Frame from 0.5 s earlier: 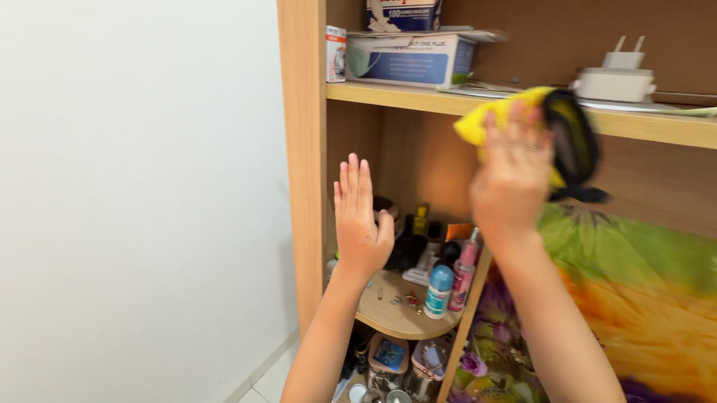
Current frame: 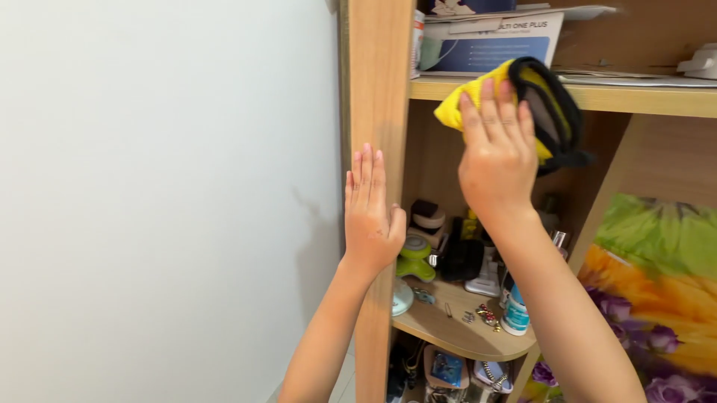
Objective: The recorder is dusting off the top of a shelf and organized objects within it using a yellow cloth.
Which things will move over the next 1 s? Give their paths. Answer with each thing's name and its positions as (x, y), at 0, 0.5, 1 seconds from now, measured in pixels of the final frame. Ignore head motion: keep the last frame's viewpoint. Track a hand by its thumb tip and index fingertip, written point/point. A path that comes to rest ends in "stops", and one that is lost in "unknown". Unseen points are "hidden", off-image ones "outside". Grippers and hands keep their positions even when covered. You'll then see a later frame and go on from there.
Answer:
yellow cloth with black trim: (515, 114) (459, 104) (465, 240)
left hand: (391, 207)/(377, 153) (378, 230)/(367, 181) (362, 285)/(353, 237)
right hand: (472, 130)/(465, 96) (430, 128)/(413, 104) (474, 249)/(475, 230)

